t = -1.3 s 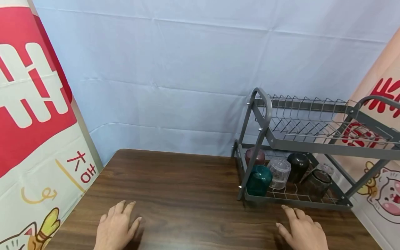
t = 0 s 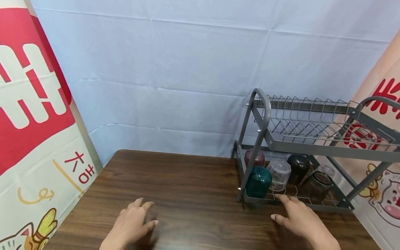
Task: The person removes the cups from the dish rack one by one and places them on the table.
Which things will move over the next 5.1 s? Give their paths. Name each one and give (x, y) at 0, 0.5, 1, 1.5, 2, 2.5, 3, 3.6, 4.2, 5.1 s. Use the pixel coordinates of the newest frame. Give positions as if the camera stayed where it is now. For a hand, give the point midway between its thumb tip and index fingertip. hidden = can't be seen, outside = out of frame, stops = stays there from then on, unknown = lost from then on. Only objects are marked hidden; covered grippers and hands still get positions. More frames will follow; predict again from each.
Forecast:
left hand: (161, 213) (171, 210) (180, 208) (188, 208) (197, 205) (205, 206) (214, 207) (220, 210) (221, 212) (224, 198)
right hand: (276, 206) (275, 196) (276, 189) (273, 183) (267, 177) (260, 173) (257, 172) (255, 174) (255, 174) (260, 168)

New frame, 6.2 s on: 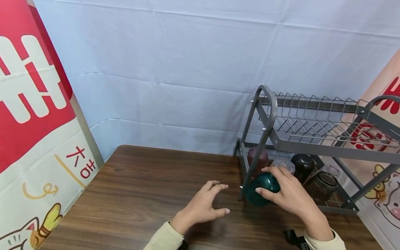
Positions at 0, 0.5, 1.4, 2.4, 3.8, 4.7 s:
teal glass cup: (262, 190) (259, 190) (252, 188) (240, 191) (228, 186) (221, 184)
left hand: (234, 198) (232, 194) (232, 190) (233, 188) (226, 180) (228, 177)
right hand: (263, 179) (265, 179) (265, 180) (254, 183) (246, 187) (256, 189)

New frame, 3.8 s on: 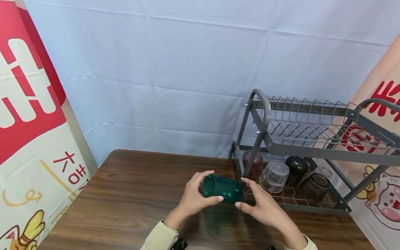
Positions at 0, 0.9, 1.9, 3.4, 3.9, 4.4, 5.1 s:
teal glass cup: (223, 190) (217, 187) (217, 182) (220, 176) (222, 174) (224, 174) (226, 174)
left hand: (222, 183) (224, 181) (226, 174) (229, 166) (231, 166) (233, 166) (235, 167)
right hand: (242, 190) (252, 192) (255, 179) (257, 158) unknown

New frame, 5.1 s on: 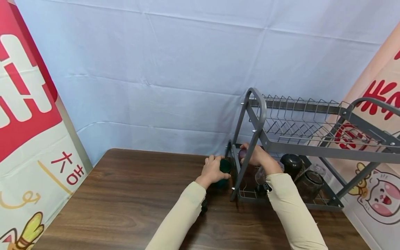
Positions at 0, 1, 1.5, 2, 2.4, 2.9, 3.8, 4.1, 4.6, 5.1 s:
pink translucent cup: (248, 158) (248, 155) (249, 158) (251, 162) (253, 167) (254, 175) (256, 187) (257, 188) (254, 189) (239, 189)
left hand: (231, 166) (232, 162) (228, 168) (226, 174) (224, 180) (224, 184) (222, 191) (227, 195) (227, 191) (224, 189)

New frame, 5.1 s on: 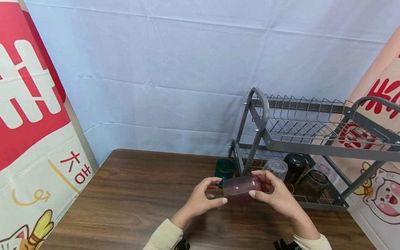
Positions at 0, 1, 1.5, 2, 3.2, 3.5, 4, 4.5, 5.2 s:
pink translucent cup: (242, 187) (225, 189) (224, 187) (216, 185) (206, 180) (205, 180) (203, 177) (203, 176) (201, 175)
left hand: (228, 188) (221, 183) (220, 181) (217, 180) (212, 175) (212, 174) (211, 172) (211, 171) (212, 168)
right hand: (255, 181) (243, 185) (242, 185) (240, 188) (249, 202) (251, 198) (253, 192) (258, 188) (264, 179)

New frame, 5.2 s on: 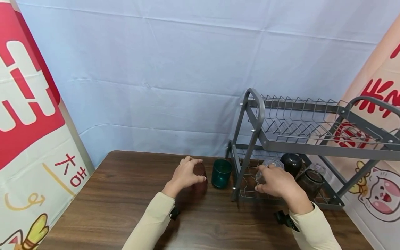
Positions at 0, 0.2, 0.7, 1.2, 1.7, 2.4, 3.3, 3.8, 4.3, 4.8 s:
left hand: (209, 169) (210, 168) (211, 168) (211, 166) (212, 166) (212, 164) (212, 163) (213, 165) (213, 171) (208, 178)
right hand: (261, 179) (263, 177) (266, 171) (269, 168) (270, 166) (269, 164) (268, 165) (269, 160) (269, 164) (267, 170)

